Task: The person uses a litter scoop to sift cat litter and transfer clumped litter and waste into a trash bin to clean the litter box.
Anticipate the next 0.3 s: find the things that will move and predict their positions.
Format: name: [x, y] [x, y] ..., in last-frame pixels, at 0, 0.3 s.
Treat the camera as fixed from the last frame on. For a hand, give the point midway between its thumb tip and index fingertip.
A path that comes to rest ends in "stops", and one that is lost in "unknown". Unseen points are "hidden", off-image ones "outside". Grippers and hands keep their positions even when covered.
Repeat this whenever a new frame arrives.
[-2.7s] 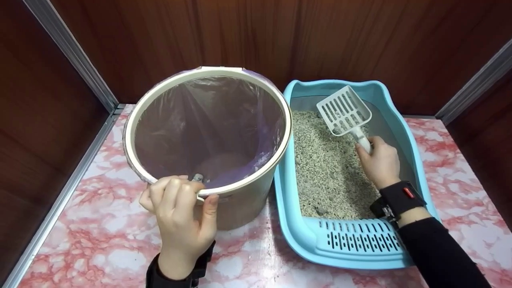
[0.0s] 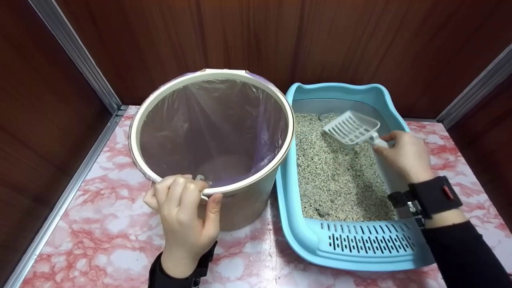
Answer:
white slotted litter scoop: [354, 130] [348, 142]

